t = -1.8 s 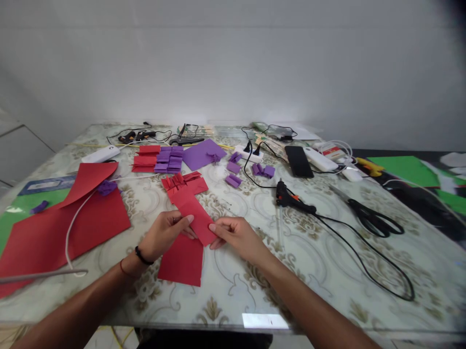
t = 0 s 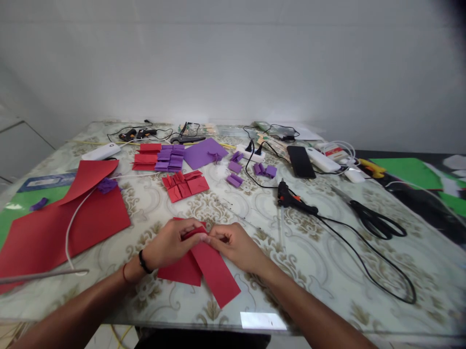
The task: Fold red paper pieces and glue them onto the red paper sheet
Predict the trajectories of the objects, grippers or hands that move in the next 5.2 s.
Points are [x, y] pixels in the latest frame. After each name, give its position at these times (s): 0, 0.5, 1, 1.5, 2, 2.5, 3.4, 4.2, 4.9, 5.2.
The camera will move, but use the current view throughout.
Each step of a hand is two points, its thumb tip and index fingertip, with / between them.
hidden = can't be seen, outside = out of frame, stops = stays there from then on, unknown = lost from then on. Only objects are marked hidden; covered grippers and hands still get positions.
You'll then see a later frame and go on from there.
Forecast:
red paper strip: [214, 268] [191, 229] [211, 248] [199, 236] [200, 228] [205, 243] [202, 233] [206, 245] [208, 240] [199, 228]
left hand: [204, 234]/[206, 235] [175, 200]/[175, 206] [201, 224]/[200, 233] [190, 215]/[190, 221] [186, 209]/[186, 214] [201, 233]/[203, 237] [196, 225]/[196, 231] [191, 241]/[197, 244] [200, 230]/[202, 233] [187, 216]/[189, 221]
right hand: [202, 238]/[215, 251] [213, 236]/[222, 249] [209, 229]/[209, 233] [215, 236]/[214, 236] [221, 219]/[219, 216] [211, 237]/[210, 240] [221, 229]/[218, 229] [217, 244]/[214, 244] [219, 238]/[217, 238] [230, 227]/[229, 228]

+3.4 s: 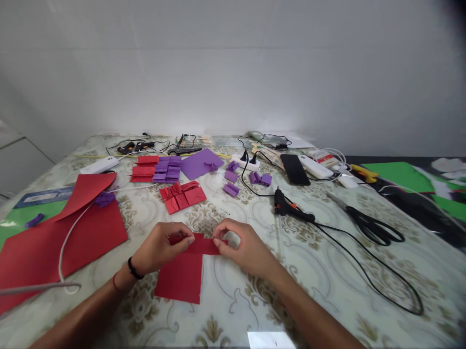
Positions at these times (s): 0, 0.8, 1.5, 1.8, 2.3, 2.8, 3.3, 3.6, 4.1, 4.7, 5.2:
red paper strip: [199, 245] [204, 258] [206, 252] [196, 240] [204, 252] [204, 259] [194, 240] [203, 247] [203, 251] [201, 241] [199, 240]
left hand: [194, 238]/[194, 243] [189, 254]/[194, 257] [197, 243]/[199, 246] [184, 229]/[186, 233] [196, 244]/[199, 247] [199, 248]/[201, 253] [187, 229]/[188, 234] [194, 238]/[197, 243] [191, 249]/[196, 253] [181, 234]/[185, 238] [185, 228]/[185, 232]
right hand: [218, 241]/[215, 241] [215, 257]/[212, 257] [217, 250]/[215, 250] [228, 238]/[226, 240] [213, 242]/[211, 243] [213, 253]/[211, 255] [228, 237]/[227, 238] [217, 240]/[213, 238] [213, 251]/[211, 254] [222, 241]/[219, 244] [222, 238]/[220, 241]

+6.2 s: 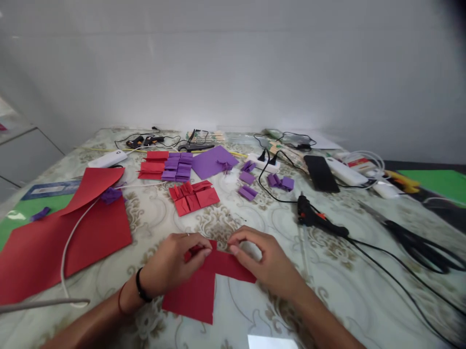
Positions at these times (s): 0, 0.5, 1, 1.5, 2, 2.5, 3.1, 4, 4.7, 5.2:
red paper strip: [221, 263] [219, 268] [213, 254] [209, 243] [219, 261] [215, 257] [218, 258] [235, 242] [217, 241] [214, 246]
left hand: [207, 251]/[211, 255] [212, 260]/[216, 264] [201, 238]/[202, 240] [196, 233]/[198, 237] [214, 256]/[218, 258] [202, 250]/[206, 255] [211, 254]/[215, 258] [186, 224]/[187, 227] [211, 245]/[208, 256] [214, 251]/[211, 262]
right hand: [232, 246]/[230, 249] [230, 264]/[228, 268] [245, 256]/[243, 258] [255, 241]/[254, 243] [231, 259]/[229, 265] [239, 258]/[237, 263] [230, 254]/[227, 259] [249, 241]/[252, 245] [231, 243]/[229, 236] [218, 265]/[215, 237]

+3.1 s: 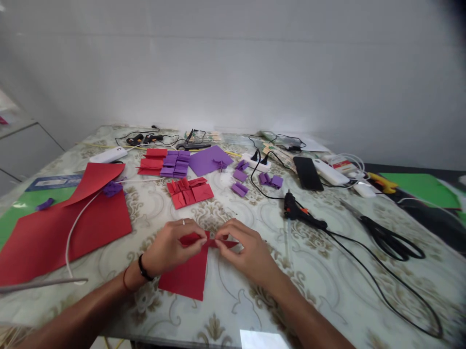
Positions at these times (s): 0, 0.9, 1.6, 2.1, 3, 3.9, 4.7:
red paper strip: [209, 242] [225, 229] [209, 228] [206, 232] [212, 237] [213, 240] [209, 251]
left hand: [203, 239]/[206, 242] [183, 213]/[183, 216] [204, 231]/[201, 241] [206, 236]/[204, 246] [199, 230]/[198, 232] [200, 235]/[208, 231] [201, 243]/[208, 236]
right hand: [220, 239]/[217, 243] [237, 228]/[240, 232] [222, 230]/[220, 224] [209, 247]/[208, 225] [227, 230]/[224, 232] [229, 233]/[222, 232] [221, 241]/[213, 237]

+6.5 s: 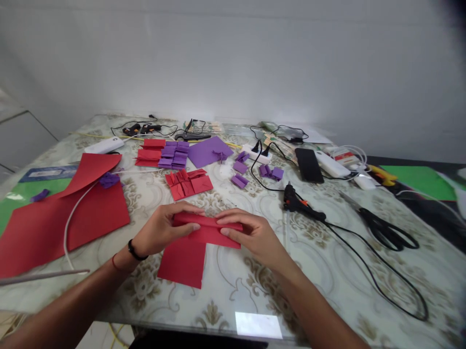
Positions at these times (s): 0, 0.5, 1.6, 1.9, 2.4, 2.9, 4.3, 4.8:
red paper strip: [208, 231] [208, 232] [206, 221] [203, 228] [205, 249] [205, 259] [209, 236] [203, 253]
left hand: [199, 226]/[204, 214] [200, 226]/[206, 221] [199, 215]/[199, 221] [201, 222]/[199, 228] [209, 235]/[198, 246] [211, 246]/[190, 256] [211, 243]/[214, 243] [209, 236]/[203, 221]
right hand: [220, 230]/[216, 225] [220, 228]/[217, 224] [220, 226]/[217, 221] [217, 229]/[214, 223] [211, 238]/[212, 242] [213, 246]/[215, 250] [215, 244]/[214, 247] [209, 250]/[204, 237]

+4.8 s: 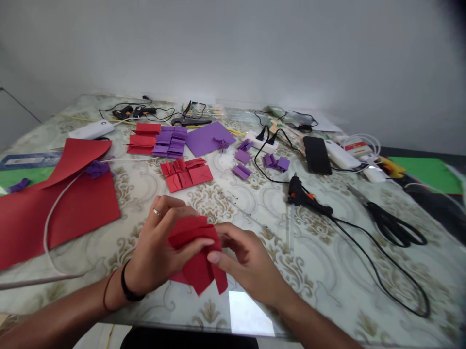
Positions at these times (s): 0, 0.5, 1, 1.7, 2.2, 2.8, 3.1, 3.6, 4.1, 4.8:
red paper strip: [199, 254] [213, 258] [215, 252] [213, 253] [209, 249] [210, 249] [209, 252] [209, 258] [209, 252] [207, 251]
left hand: [207, 235]/[201, 219] [203, 226]/[202, 231] [205, 235]/[206, 230] [204, 239]/[209, 233] [203, 237]/[208, 231] [201, 237]/[212, 236] [201, 238]/[213, 240] [202, 243]/[203, 233] [203, 237]/[199, 245] [202, 236]/[199, 242]
right hand: [207, 251]/[201, 236] [209, 240]/[214, 250] [214, 239]/[210, 236] [216, 238]/[209, 232] [218, 236]/[214, 235] [223, 231]/[216, 225] [217, 234]/[211, 229] [212, 238]/[211, 242] [213, 234]/[211, 236] [213, 234]/[210, 236]

